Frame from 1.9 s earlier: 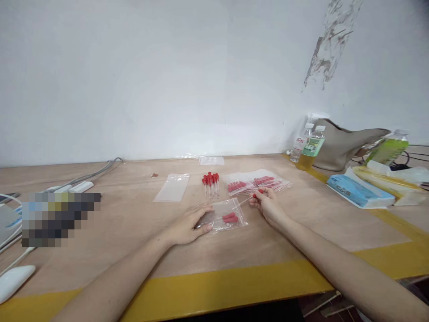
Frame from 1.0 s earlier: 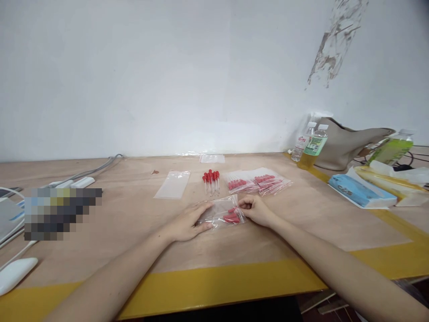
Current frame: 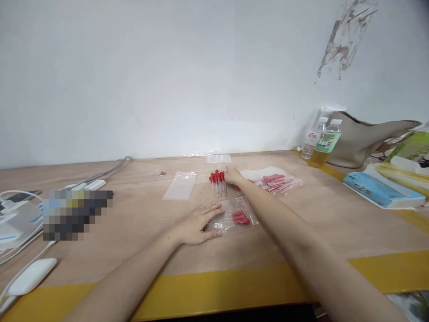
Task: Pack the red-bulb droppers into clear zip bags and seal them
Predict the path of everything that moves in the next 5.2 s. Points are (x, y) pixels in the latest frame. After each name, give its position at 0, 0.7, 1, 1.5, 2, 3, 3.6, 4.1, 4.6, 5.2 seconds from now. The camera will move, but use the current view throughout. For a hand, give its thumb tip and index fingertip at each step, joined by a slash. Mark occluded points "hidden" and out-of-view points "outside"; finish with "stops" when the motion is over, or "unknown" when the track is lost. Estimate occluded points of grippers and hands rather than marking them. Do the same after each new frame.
red-bulb dropper: hidden (246, 182) (262, 190) (244, 205) (235, 209) (229, 209) (229, 209) (229, 209) (229, 209) hidden
red-bulb dropper: hidden (231, 188) (231, 188) (231, 188) (231, 188) (233, 191) (260, 182) (257, 195) (246, 207) (239, 209)
right hand: (223, 174)/(222, 174) (250, 166)/(253, 163) (266, 180)/(272, 179) (251, 205)/(254, 200) (242, 205)/(244, 207) (232, 184)/(232, 185) (269, 169)/(268, 166) (264, 184)/(264, 183) (253, 206)/(252, 204) (245, 210)/(241, 205)

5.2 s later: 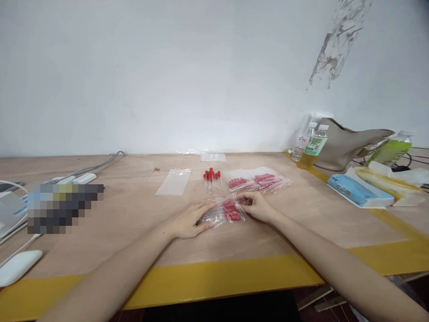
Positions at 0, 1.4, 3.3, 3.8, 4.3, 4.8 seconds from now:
clear zip bag: (223, 212) (238, 188) (232, 180) stops
clear zip bag: hidden hidden (192, 190) (218, 215) (219, 210) (218, 207)
red-bulb dropper: hidden hidden hidden (248, 187) (240, 197) (232, 206)
left hand: (213, 225)/(220, 203) (196, 196)/(195, 182) (189, 193)/(196, 191) (212, 224)/(218, 206) (209, 216)/(214, 201) (211, 219)/(215, 204)
right hand: (236, 206)/(233, 201) (255, 178)/(259, 182) unknown

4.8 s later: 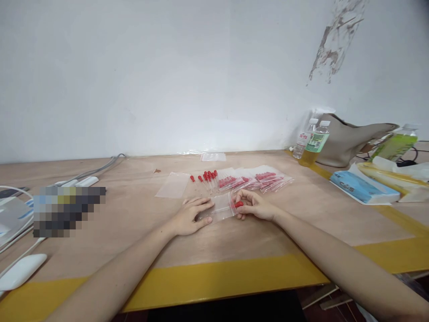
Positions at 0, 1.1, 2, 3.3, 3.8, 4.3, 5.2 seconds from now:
red-bulb dropper: (233, 207) (222, 215) (222, 215) (222, 215) (222, 215) hidden hidden
red-bulb dropper: hidden hidden (213, 178) (244, 196) (237, 208) (226, 211) hidden
right hand: (238, 210)/(240, 203) (236, 202)/(236, 206) (212, 183)/(214, 184) (246, 191)/(251, 187) (246, 208)/(246, 204) (236, 206)/(234, 205) (210, 173)/(212, 167)

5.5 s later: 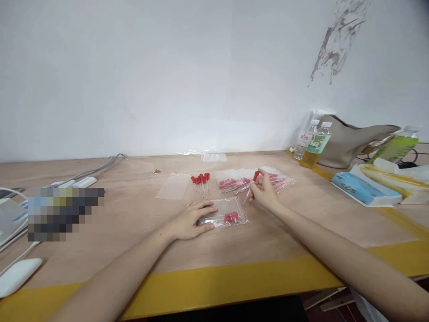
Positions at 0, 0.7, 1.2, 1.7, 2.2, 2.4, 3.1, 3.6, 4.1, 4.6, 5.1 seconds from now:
red-bulb dropper: (253, 183) (231, 211) (226, 211) hidden hidden hidden hidden hidden hidden hidden hidden
red-bulb dropper: hidden hidden hidden hidden hidden hidden (251, 192) (233, 204) hidden hidden hidden
red-bulb dropper: hidden hidden hidden hidden hidden hidden (215, 182) (215, 182) (215, 182) (213, 182) (243, 179)
right hand: (248, 183)/(256, 168) (239, 208)/(241, 207) (240, 196)/(238, 197) (208, 185)/(209, 183) unknown

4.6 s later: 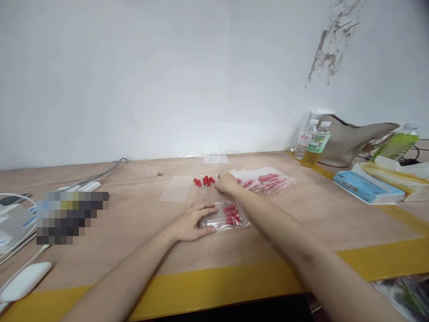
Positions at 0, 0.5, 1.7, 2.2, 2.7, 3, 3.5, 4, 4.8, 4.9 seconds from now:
red-bulb dropper: (215, 183) (245, 180) (251, 195) (237, 204) (237, 206) (231, 206) hidden hidden hidden hidden
right hand: (217, 185)/(218, 181) (240, 181)/(247, 166) (249, 194)/(259, 188) (240, 202)/(246, 199) (242, 206)/(236, 202) (236, 201)/(236, 202) (237, 200)/(235, 201) (233, 197)/(234, 203) (232, 203)/(232, 203) (232, 204)/(233, 201)

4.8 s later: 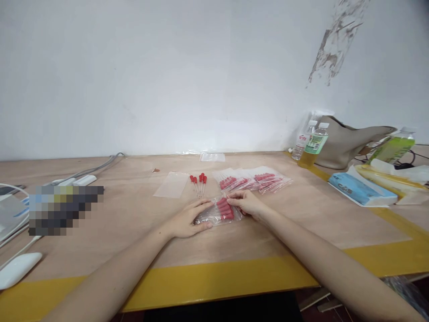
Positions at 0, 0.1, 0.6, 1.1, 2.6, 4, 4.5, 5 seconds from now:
clear zip bag: (219, 211) (219, 211) (229, 203) (223, 180) stops
clear zip bag: (172, 184) (172, 184) (172, 184) (173, 183) (223, 226) (228, 217) (225, 205) (227, 210)
left hand: (211, 225)/(217, 204) (211, 226)/(216, 203) (201, 206)/(200, 189) (176, 190)/(173, 187) (217, 255)/(230, 233) (215, 231)/(227, 218) (210, 216)/(218, 211) (216, 221)/(222, 213)
right hand: (226, 200)/(226, 200) (226, 201)/(227, 199) (241, 193)/(243, 194) (227, 176)/(230, 175) (227, 232)/(232, 222) (228, 219)/(225, 204) (229, 227)/(219, 194) (230, 227)/(221, 195)

